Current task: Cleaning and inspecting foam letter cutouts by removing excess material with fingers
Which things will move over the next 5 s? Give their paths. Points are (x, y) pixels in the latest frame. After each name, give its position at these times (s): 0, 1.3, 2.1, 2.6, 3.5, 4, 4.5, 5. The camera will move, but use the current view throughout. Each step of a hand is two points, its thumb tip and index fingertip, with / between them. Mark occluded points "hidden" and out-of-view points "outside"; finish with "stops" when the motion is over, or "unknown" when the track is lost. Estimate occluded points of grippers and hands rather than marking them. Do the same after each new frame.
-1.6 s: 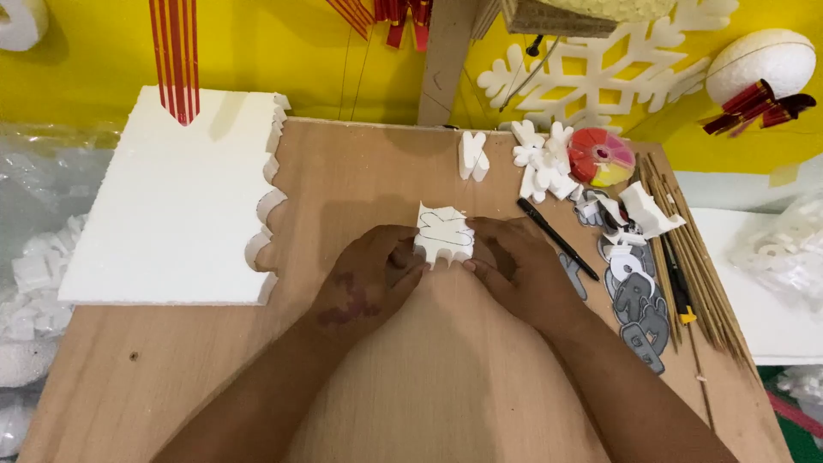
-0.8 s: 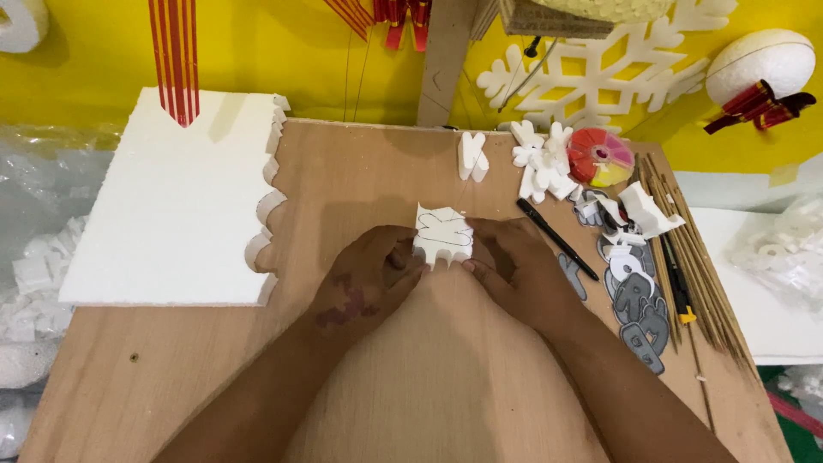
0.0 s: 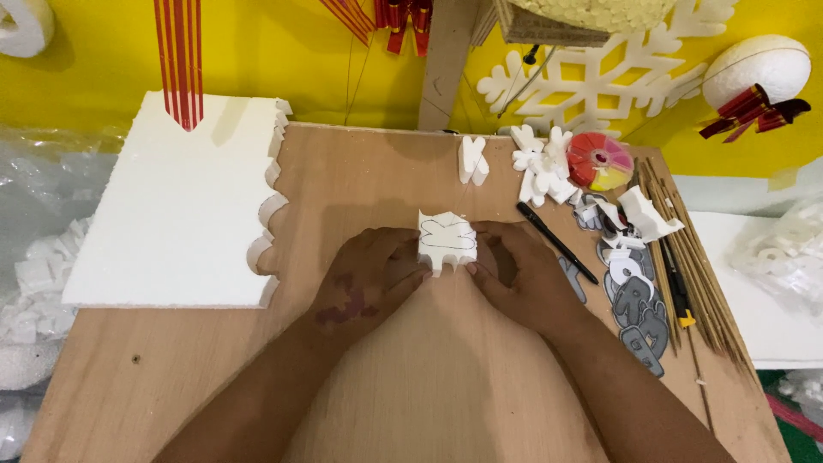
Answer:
white foam block with traced letter K: (446, 240) (452, 251) (452, 252) (460, 280) (465, 289) (459, 293) (461, 306) (461, 292)
small white foam scrap: hidden hidden hidden (445, 231) (445, 229) (415, 251) (469, 270) hidden
left hand: (428, 263)/(421, 228) (427, 280)/(423, 244) (427, 281)/(425, 245) (422, 274)/(417, 249) (446, 242)/(437, 220) (418, 269)/(419, 256) (452, 294)/(452, 266) (443, 304)/(436, 266)
right hand: (471, 267)/(473, 227) (476, 277)/(472, 231) (477, 282)/(474, 235) (484, 305)/(477, 253) (492, 316)/(483, 259) (486, 331)/(485, 266) (474, 289)/(466, 280) (614, 210)/(615, 189)

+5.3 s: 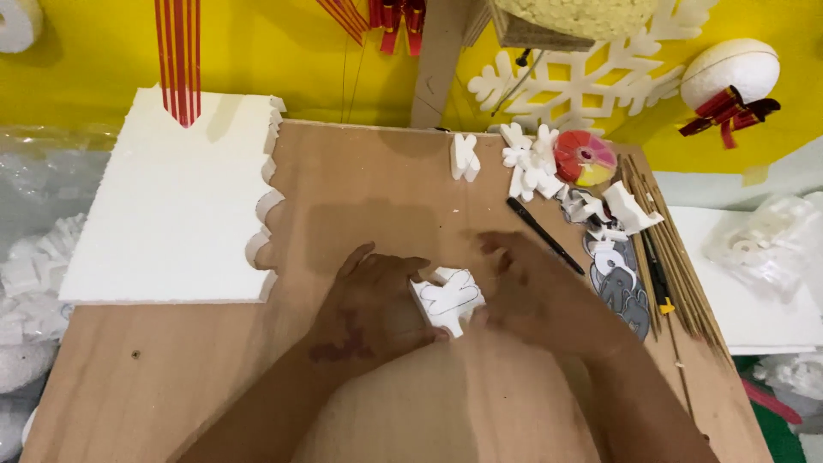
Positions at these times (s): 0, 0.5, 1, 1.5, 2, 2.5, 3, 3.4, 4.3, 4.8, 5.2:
white foam block with traced letter K: (447, 300) (460, 280) (465, 277) (464, 260) (461, 252) (462, 250) (460, 246) stops
left hand: (448, 337)/(431, 266) (423, 320)/(427, 283) (422, 312)/(443, 279) (425, 312)/(445, 266) (430, 323)/(442, 284) (426, 325)/(440, 283) (425, 324)/(437, 278) stops
right hand: (484, 316)/(480, 231) (474, 310)/(468, 244) (471, 314)/(461, 253) (469, 297)/(467, 239) (465, 289)/(466, 238) (466, 287)/(465, 232) (468, 283)/(468, 230) stops

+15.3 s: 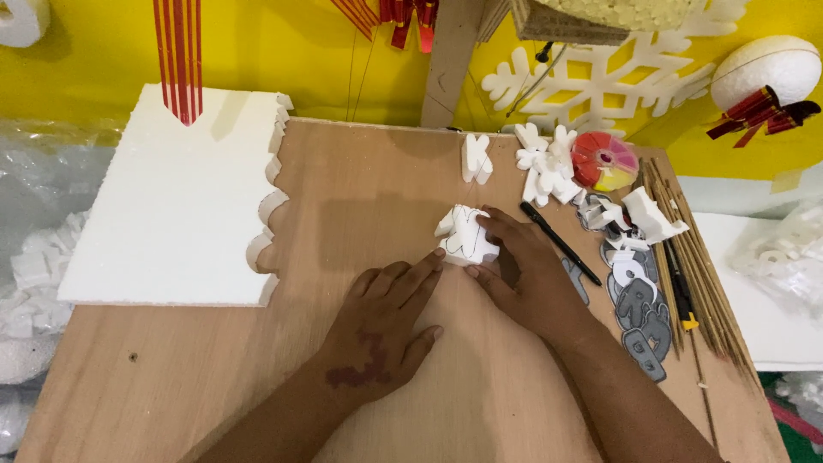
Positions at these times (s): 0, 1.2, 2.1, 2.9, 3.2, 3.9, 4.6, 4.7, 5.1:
white foam block with traced letter K: (465, 235) (466, 236) (485, 248) (464, 308) (463, 310) (461, 305) (479, 295) stops
small white foam offcut: hidden hidden (400, 263) (437, 322) stops
left hand: (438, 328)/(440, 266) (437, 230)/(440, 212) (382, 259)/(386, 267) (444, 315)/(445, 279) (448, 315)/(451, 277) (435, 303)/(440, 264) (438, 303)/(440, 262) (446, 301)/(449, 259) (434, 313)/(440, 272)
right hand: (473, 271)/(476, 215) (474, 268)/(478, 217) (487, 279)/(497, 223) (491, 335)/(460, 280) (490, 334)/(461, 280) (477, 339)/(470, 279) (518, 310)/(479, 270) (518, 306)/(480, 276) (515, 301)/(476, 273)

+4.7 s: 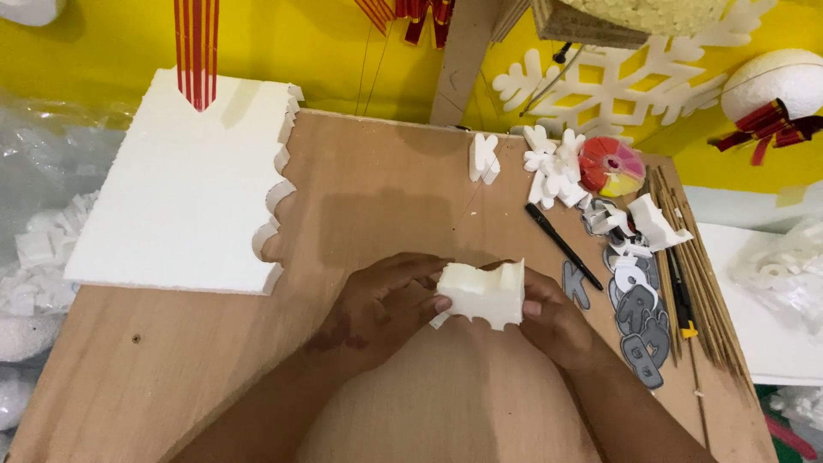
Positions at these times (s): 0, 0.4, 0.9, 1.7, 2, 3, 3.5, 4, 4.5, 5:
white foam block with traced letter K: (481, 293) (475, 294) (478, 295) (473, 287) (470, 281) (482, 287) (479, 280) (473, 269) (472, 273) (476, 280)
left hand: (449, 296)/(453, 256) (436, 308)/(444, 268) (439, 290)/(450, 252) (436, 291)/(439, 231) (444, 316)/(441, 249) (450, 322)/(449, 263) (453, 298)/(447, 255) (451, 286)/(450, 261) (446, 297)/(455, 274) (435, 283)/(449, 264)
right hand: (519, 306)/(482, 274) (516, 301)/(478, 271) (516, 290)/(473, 257) (501, 312)/(499, 231) (511, 288)/(506, 230) (509, 271)/(492, 252) (507, 270)/(504, 248) (488, 268)/(496, 240) (490, 267)/(497, 237) (487, 291)/(496, 253)

